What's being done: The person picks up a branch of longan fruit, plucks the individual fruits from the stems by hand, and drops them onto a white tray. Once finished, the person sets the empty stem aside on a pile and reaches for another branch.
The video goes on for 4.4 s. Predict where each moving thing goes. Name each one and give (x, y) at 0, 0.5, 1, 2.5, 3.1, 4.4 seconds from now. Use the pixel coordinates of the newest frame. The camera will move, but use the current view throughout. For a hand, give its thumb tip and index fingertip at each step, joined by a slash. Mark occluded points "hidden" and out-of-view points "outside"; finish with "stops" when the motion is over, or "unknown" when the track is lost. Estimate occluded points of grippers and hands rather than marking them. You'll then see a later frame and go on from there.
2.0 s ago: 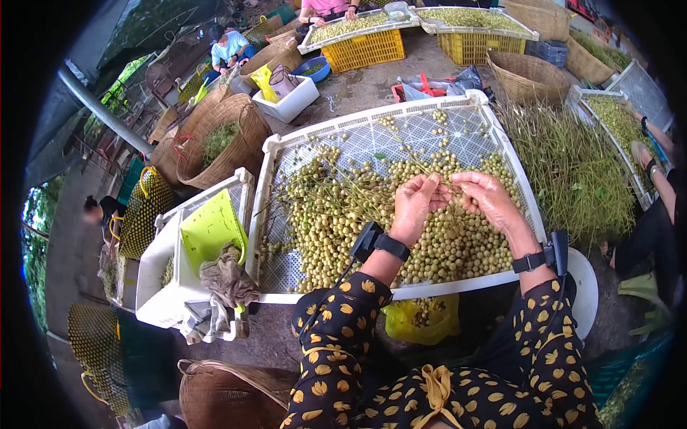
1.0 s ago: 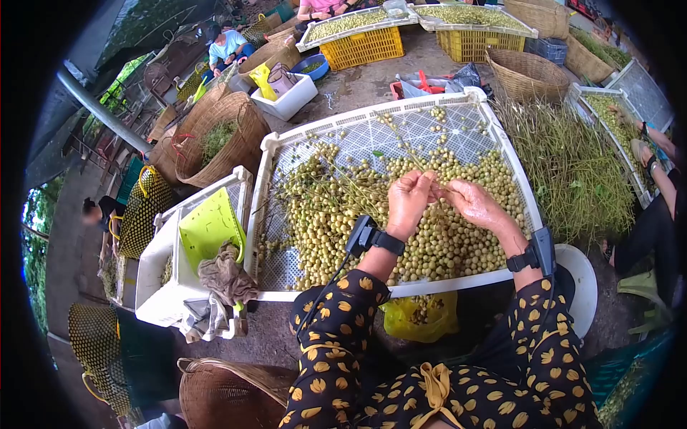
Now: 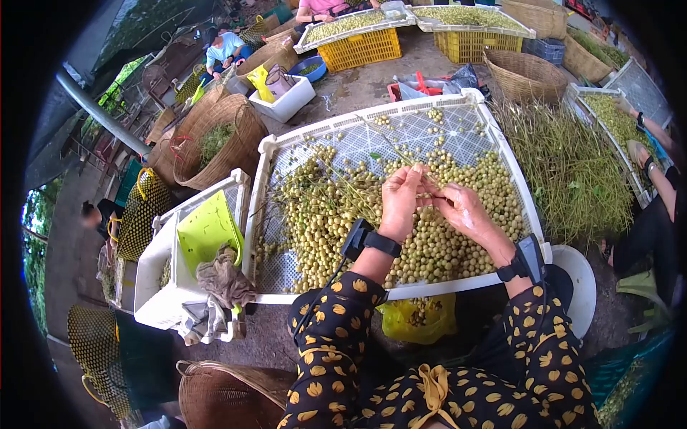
long thin longan branch: (406, 163) (393, 159) (412, 182) (414, 160) (403, 162) (397, 161)
left hand: (418, 167)/(427, 172) (401, 160)/(411, 165) (427, 180)/(433, 186) (413, 160)/(420, 169) (407, 161)/(411, 169) (400, 159)/(411, 167)
right hand: (438, 201)/(438, 197) (451, 196)/(448, 176) (441, 205)/(437, 204) (437, 213)/(429, 202) (439, 203)/(440, 202) (436, 206)/(434, 206)

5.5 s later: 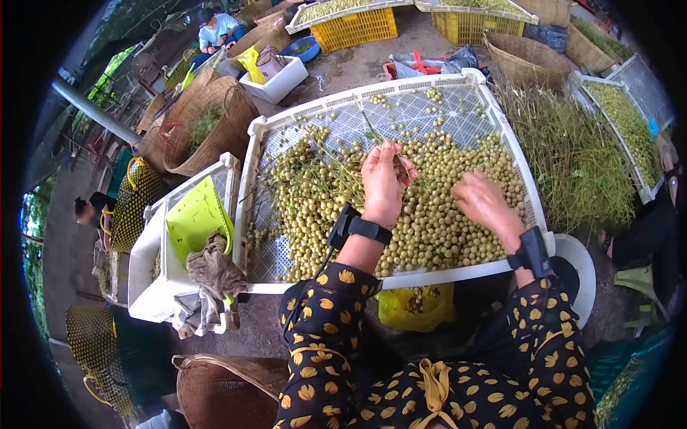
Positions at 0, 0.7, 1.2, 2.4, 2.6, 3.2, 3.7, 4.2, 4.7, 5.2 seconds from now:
long thin longan branch: (380, 143) (444, 166) (438, 157) hidden hidden hidden hidden hidden hidden hidden
left hand: (388, 141)/(398, 149) (449, 180)/(447, 190) (439, 164)/(446, 171) (430, 145)/(437, 150) (462, 170)/(460, 145) outside/(614, 414) unknown
right hand: (462, 203)/(460, 199) (456, 171)/(455, 175) (441, 181)/(437, 180) (483, 157)/(484, 145) (471, 163)/(467, 176) (498, 210)/(497, 209) (496, 211)/(497, 208) (475, 202)/(474, 205) (451, 208)/(454, 207) (478, 178)/(479, 181)

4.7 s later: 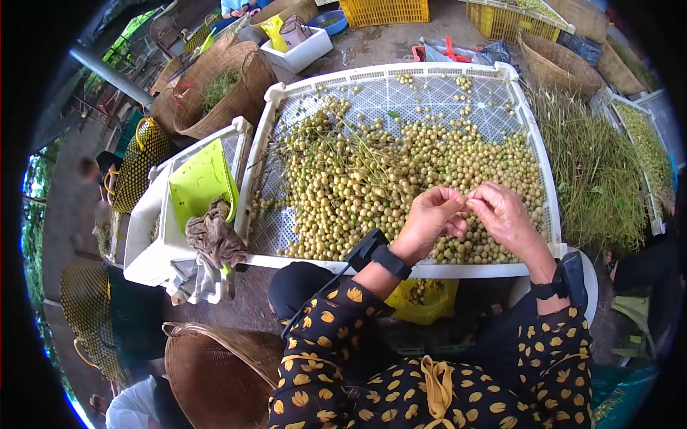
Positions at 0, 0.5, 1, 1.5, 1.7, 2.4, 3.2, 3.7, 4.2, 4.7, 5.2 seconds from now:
short longan sprig: hidden hidden hidden (443, 127) (444, 131) (438, 186) (478, 195) (474, 198) (473, 186) (475, 193) (465, 181)
left hand: (461, 195)/(463, 200) (474, 190)/(458, 170) (448, 141)/(431, 135) (457, 132)/(452, 134) (461, 114)/(460, 125) (446, 158)/(446, 166) (478, 191)/(477, 202) (469, 191)/(472, 199) (469, 179)/(471, 188) (473, 187)/(475, 197) (463, 168)/(463, 181)
right hand: (474, 202)/(478, 201) (506, 175)/(506, 178) (523, 181)/(515, 182) (527, 172)/(517, 165) (524, 172)/(515, 168) (554, 217)/(547, 213) (494, 179)/(487, 158) (490, 181)/(490, 192) (498, 175)/(492, 172) (491, 172)/(485, 172) (474, 177)/(469, 185)

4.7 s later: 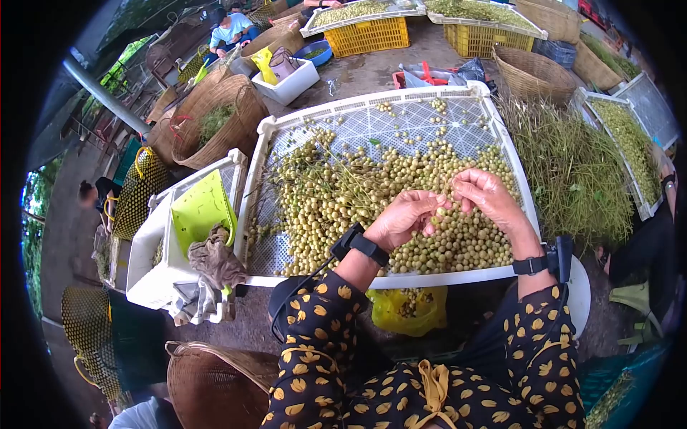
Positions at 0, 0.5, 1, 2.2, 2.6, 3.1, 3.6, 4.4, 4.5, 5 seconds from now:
short longan sprig: (444, 204) (434, 195) (431, 187) (432, 194) (421, 187) (414, 184) (412, 180) (413, 186) (410, 187) (442, 192)
left hand: (440, 198)/(445, 207) (431, 183)/(433, 195) (430, 176)/(432, 187) (424, 175)/(430, 180) (406, 162)/(419, 165) (401, 160)/(413, 164) (402, 159)/(414, 164) (399, 160)/(410, 164) (398, 158)/(408, 163) (445, 181)/(457, 186)
right hand: (457, 184)/(453, 185) (440, 189)/(438, 198) (441, 183)/(441, 185) (445, 185)/(443, 188) (437, 184)/(429, 200) (431, 189)/(431, 193) (444, 180)/(441, 186) (427, 204)/(421, 204) (432, 203)/(427, 202) (437, 202)/(431, 205)

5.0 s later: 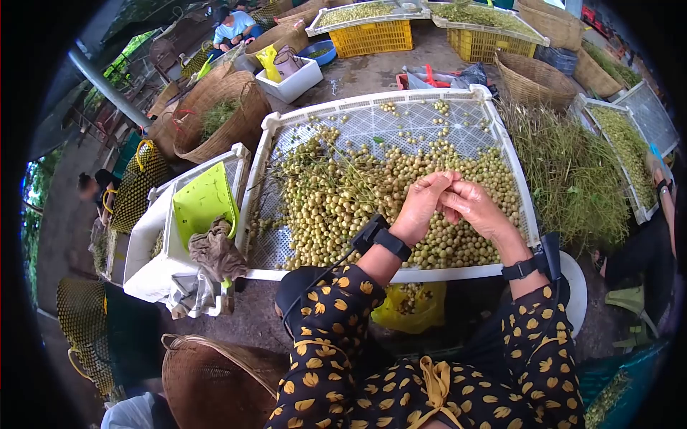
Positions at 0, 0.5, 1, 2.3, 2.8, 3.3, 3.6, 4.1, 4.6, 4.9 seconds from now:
bunch of fruiting longan branches: hidden hidden hidden hidden hidden hidden (448, 169) (423, 143) (398, 147) (367, 137)
left hand: (449, 177)/(460, 183) (351, 162)/(340, 165) (368, 169)/(358, 173) (431, 168)/(422, 156) (466, 209)/(447, 181) (453, 191)/(449, 180) (449, 173)/(445, 163) (430, 146)/(431, 159) (392, 128)/(396, 133) (363, 125)/(368, 124)
right hand: (441, 197)/(435, 200) (503, 155)/(507, 143) (449, 194)/(448, 193) (459, 169)/(455, 165) (480, 185)/(495, 196) (456, 167)/(466, 175) (463, 149)/(461, 158) (448, 163)/(468, 132) (412, 195)/(410, 177) (436, 187)/(433, 185)

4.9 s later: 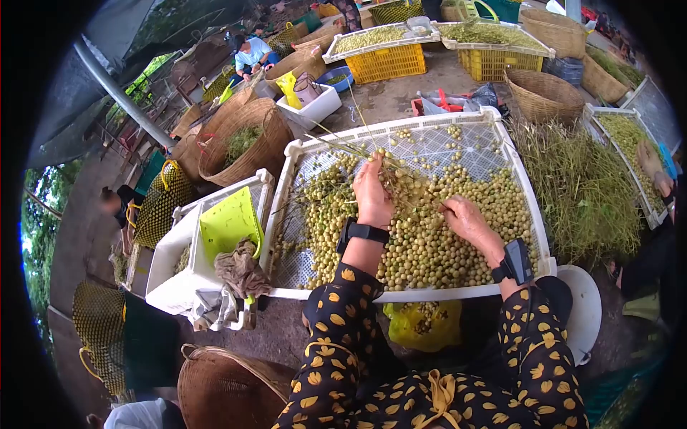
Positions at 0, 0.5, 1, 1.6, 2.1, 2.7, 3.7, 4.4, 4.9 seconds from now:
bunch of fruiting longan branches: (381, 166) (369, 164) (365, 168) (447, 196) (446, 198) (445, 195) (437, 180) (436, 180) (421, 182)
left hand: (377, 155)/(381, 154) (363, 151)/(368, 156) (359, 152)/(364, 153) (454, 196)/(449, 207) (451, 193)/(447, 206) (447, 191)/(448, 200) (439, 176)/(439, 186) (435, 176)/(440, 186) (412, 165)/(420, 177)
right hand: (448, 210)/(445, 209) (452, 211)/(449, 208) (463, 193)/(460, 188) (462, 187)/(458, 182) (497, 166)/(489, 167) (455, 196)/(457, 202) (449, 192)/(438, 198) (449, 194)/(446, 208) (452, 200)/(447, 208)

